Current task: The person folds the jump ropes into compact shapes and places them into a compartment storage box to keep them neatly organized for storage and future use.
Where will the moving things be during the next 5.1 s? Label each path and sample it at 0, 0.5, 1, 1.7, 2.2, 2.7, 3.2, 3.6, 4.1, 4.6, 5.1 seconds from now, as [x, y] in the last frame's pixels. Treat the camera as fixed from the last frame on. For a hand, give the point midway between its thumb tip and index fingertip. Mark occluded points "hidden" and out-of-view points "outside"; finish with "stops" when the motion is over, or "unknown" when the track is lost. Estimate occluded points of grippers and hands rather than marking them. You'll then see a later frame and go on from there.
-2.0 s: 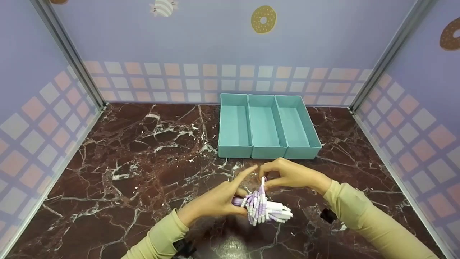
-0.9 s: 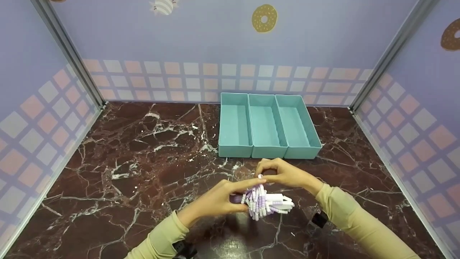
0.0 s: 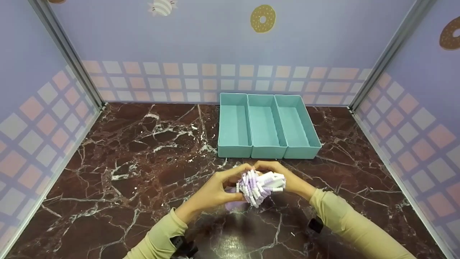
purple and white beaded jump rope: [252, 189] [245, 174] [238, 164] [231, 157] [234, 161] [236, 166] [237, 165] [237, 166] [238, 164] stops
left hand: [248, 180] [239, 167] [231, 157] [223, 152] [227, 155] [230, 159] [231, 159] [231, 161] [232, 159] stops
right hand: [251, 176] [252, 172] [252, 172] [256, 174] [253, 177] [250, 176] [250, 173] [249, 169] [248, 167] [252, 160] [259, 154]

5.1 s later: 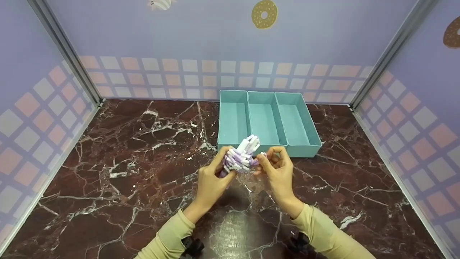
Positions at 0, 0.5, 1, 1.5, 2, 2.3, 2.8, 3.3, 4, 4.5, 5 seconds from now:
purple and white beaded jump rope: [238, 160] [241, 163] [241, 165] [240, 166] [240, 168] [240, 171] [240, 172] [240, 173] [241, 167] stops
left hand: [231, 155] [233, 158] [233, 160] [232, 162] [233, 166] [233, 169] [233, 169] [235, 170] [237, 165] stops

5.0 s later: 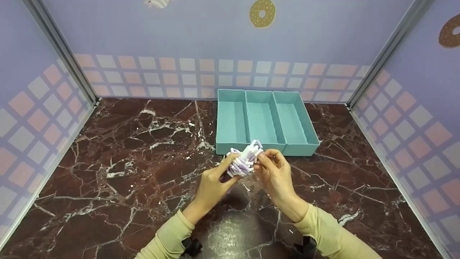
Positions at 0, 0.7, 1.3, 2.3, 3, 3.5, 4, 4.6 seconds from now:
purple and white beaded jump rope: [241, 164] [242, 166] [242, 167] [242, 169] [241, 168] [236, 167] [234, 166] [229, 163]
left hand: [237, 163] [237, 165] [237, 165] [240, 165] [238, 163] [234, 160] [231, 160] [223, 156]

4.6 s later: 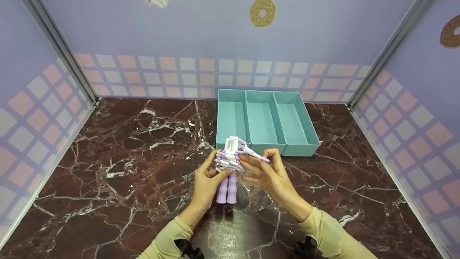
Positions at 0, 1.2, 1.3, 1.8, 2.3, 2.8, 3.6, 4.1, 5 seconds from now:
purple and white beaded jump rope: [229, 163] [230, 161] [230, 161] [231, 157] [234, 152] [235, 148] [232, 136] [231, 124] [229, 112]
left hand: [223, 156] [221, 154] [221, 154] [223, 150] [226, 146] [226, 143] [222, 130] [222, 117] [220, 102]
right hand: [260, 157] [244, 173] [244, 172] [246, 169] [247, 164] [250, 157] [267, 144] [285, 131] [290, 135]

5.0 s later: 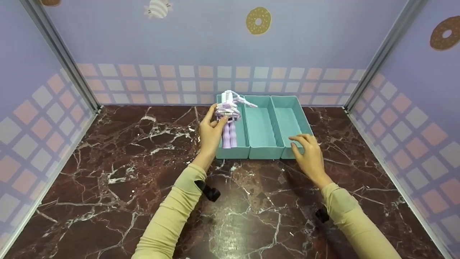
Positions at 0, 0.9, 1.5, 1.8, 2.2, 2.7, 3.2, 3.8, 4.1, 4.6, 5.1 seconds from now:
purple and white beaded jump rope: [228, 116] [227, 112] [228, 105] [228, 106] [228, 107] [234, 120] stops
left hand: [219, 107] [220, 103] [226, 96] [226, 96] [225, 97] [222, 85] [224, 84] [225, 89] [229, 94] [233, 107] unknown
right hand: [288, 138] [286, 147] [286, 148] [286, 148] stops

